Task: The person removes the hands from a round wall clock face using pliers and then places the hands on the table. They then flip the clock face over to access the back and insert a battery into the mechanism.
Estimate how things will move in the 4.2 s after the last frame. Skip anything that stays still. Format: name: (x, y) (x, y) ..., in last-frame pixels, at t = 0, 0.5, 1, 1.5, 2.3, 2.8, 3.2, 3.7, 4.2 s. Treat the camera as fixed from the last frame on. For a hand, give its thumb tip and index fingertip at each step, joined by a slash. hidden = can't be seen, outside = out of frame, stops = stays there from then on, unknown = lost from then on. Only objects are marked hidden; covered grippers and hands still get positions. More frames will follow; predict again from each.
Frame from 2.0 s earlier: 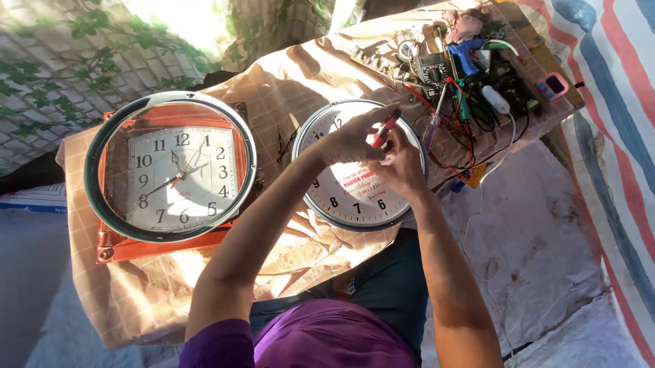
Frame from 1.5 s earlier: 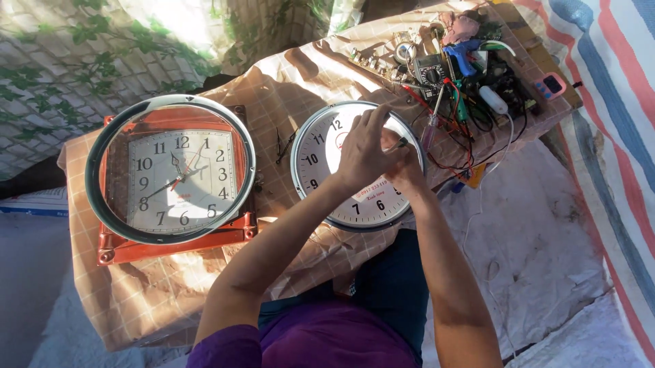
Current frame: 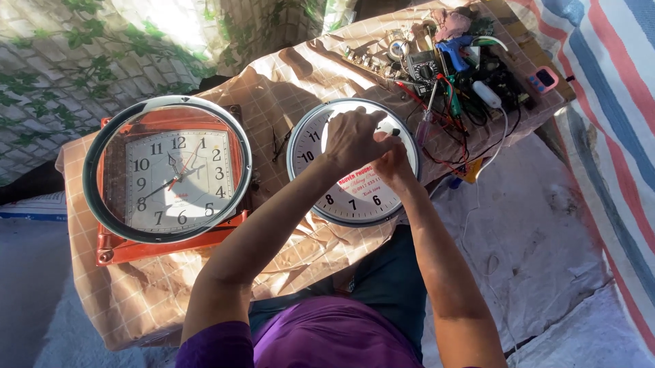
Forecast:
red-handled pliers: (385, 140) (384, 131) (381, 130) (381, 140) (373, 146) (370, 144) stops
left hand: (393, 141)/(384, 119) (385, 134)/(375, 119) (381, 152)/(407, 103) (395, 139)/(402, 108) (368, 119)/(376, 111) (357, 120)/(363, 109) (358, 122)/(363, 114) (361, 126)/(364, 122) (376, 161)/(382, 114)
right hand: (370, 151)/(371, 148) (354, 153)/(384, 114) (356, 151)/(370, 124) (363, 152)/(372, 138) (368, 152)/(370, 146) (369, 150)/(377, 137) (369, 149)/(374, 140) (368, 148)/(371, 142) (356, 158)/(370, 141)

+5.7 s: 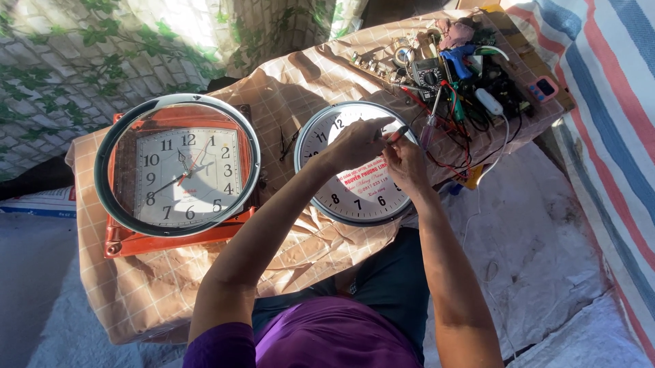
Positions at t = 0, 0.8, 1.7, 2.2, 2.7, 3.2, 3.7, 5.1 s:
red-handled pliers: (389, 138) (378, 144) (385, 136) (385, 135) (384, 145) (385, 137) (384, 138) (375, 132)
left hand: (384, 145)/(397, 121) (365, 137)/(378, 113) (395, 138)/(406, 114) (398, 136)/(399, 116) (400, 154)/(390, 96) (397, 142)/(369, 112) (391, 139)/(400, 117) (392, 143)/(382, 96)
right hand: (382, 142)/(381, 141) (381, 141)/(379, 142) (385, 143)/(378, 138) (356, 154)/(393, 125) (375, 130)/(383, 121) (357, 137)/(362, 129) (355, 149)/(358, 141) (360, 150)/(361, 142)

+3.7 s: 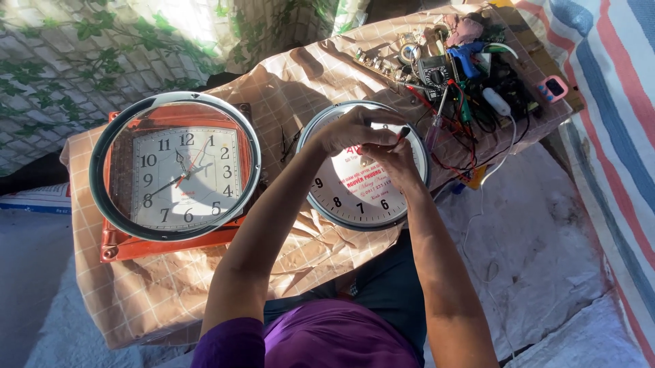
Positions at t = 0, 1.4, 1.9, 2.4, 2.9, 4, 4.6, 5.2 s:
red-handled pliers: (390, 141) (381, 134) (384, 145) (386, 145) (365, 154) (320, 229) (317, 232) (314, 233)
left hand: (398, 143)/(407, 120) (398, 146)/(388, 97) (400, 148)/(386, 92) (403, 149)/(407, 131) (368, 124)/(366, 112) (302, 200)/(306, 197) (300, 203)/(301, 200) (299, 204)/(302, 200)
right hand: (359, 151)/(363, 143) (364, 153)/(365, 144) (363, 150)/(366, 154) (362, 150)/(364, 150) (373, 155)/(383, 138) (367, 160)/(365, 160) (366, 161)/(364, 163) (362, 162)/(358, 164)

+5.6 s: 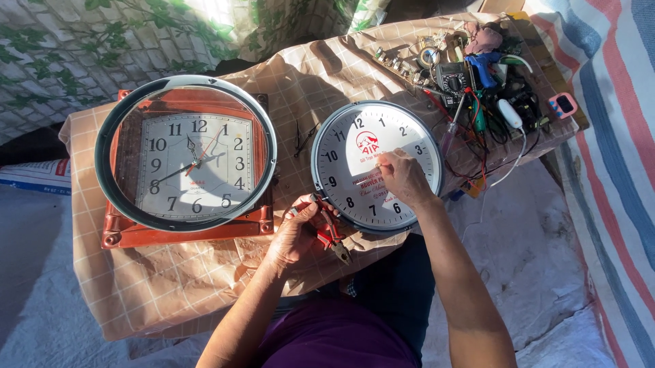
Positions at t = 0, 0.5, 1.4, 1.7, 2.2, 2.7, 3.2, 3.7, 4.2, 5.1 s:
red-handled pliers: (330, 233) (330, 235) (315, 236) (312, 234) (319, 232) (328, 233) (327, 232) (325, 230) (325, 231) (390, 240)
left hand: (316, 204)/(320, 198) (317, 204)/(321, 198) (316, 204)/(318, 199) (316, 203)/(317, 198) (317, 204)/(319, 199) (320, 204)/(322, 199) (319, 203)/(321, 199) (318, 202)/(321, 198) (318, 202)/(321, 198) (369, 201)/(369, 198)
right hand: (383, 166)/(379, 167) (380, 166)/(380, 166) (301, 156)/(297, 155) (297, 155)/(294, 155) (389, 160)/(386, 155) (385, 169)/(383, 163) (386, 166)/(384, 165) (389, 164)/(382, 166) (404, 172)/(403, 169) (376, 255)/(379, 226)

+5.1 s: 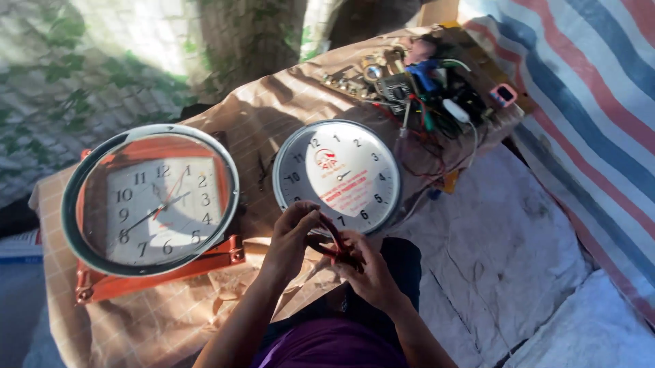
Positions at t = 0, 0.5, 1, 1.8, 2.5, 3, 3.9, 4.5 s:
red-handled pliers: (336, 245) (412, 188) (422, 133) (395, 123) (415, 105) (437, 94) (444, 102) (444, 102)
left hand: (318, 213)/(318, 211) (434, 161)/(440, 152) (442, 188)/(443, 183) (331, 234)/(306, 189) (326, 224)/(306, 185) (323, 213)/(302, 179) (316, 208)/(296, 178) (305, 210)/(287, 182)
right hand: (335, 264)/(334, 236) (420, 198)/(405, 187) (434, 143)/(409, 140) (383, 138)/(384, 120) (416, 117)/(420, 100) (434, 106)/(441, 93) (389, 185)/(404, 167) (384, 189)/(391, 181)

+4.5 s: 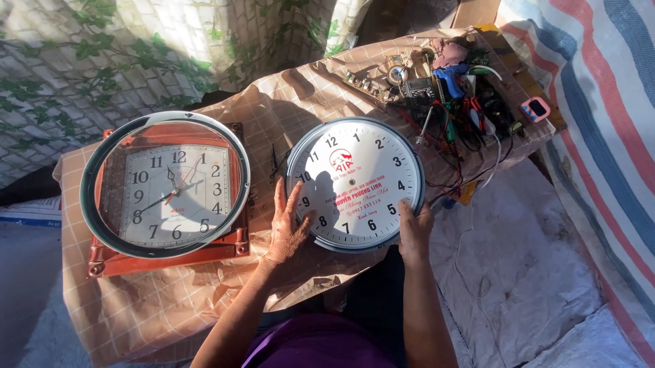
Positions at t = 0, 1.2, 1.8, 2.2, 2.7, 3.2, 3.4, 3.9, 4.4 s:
round white AIA clock face: (353, 184) (356, 187) (354, 200) (356, 203) (372, 198) (411, 196) (436, 196) (370, 202) (199, 199)
left hand: (315, 211)/(301, 180) (360, 213)/(354, 189) (357, 204)/(356, 204) (354, 200)/(355, 203) (283, 190)/(282, 193) (280, 193)/(280, 192) (291, 196)/(292, 191) (312, 229)/(298, 198) (141, 250)/(120, 239)
right hand: (398, 198)/(406, 189) (402, 209)/(416, 193) (392, 223)/(407, 207) (395, 225)/(406, 215) (408, 226)/(423, 217) (446, 229)/(455, 228) (468, 231)/(477, 230) (410, 243)/(423, 225) (304, 250)/(296, 234)

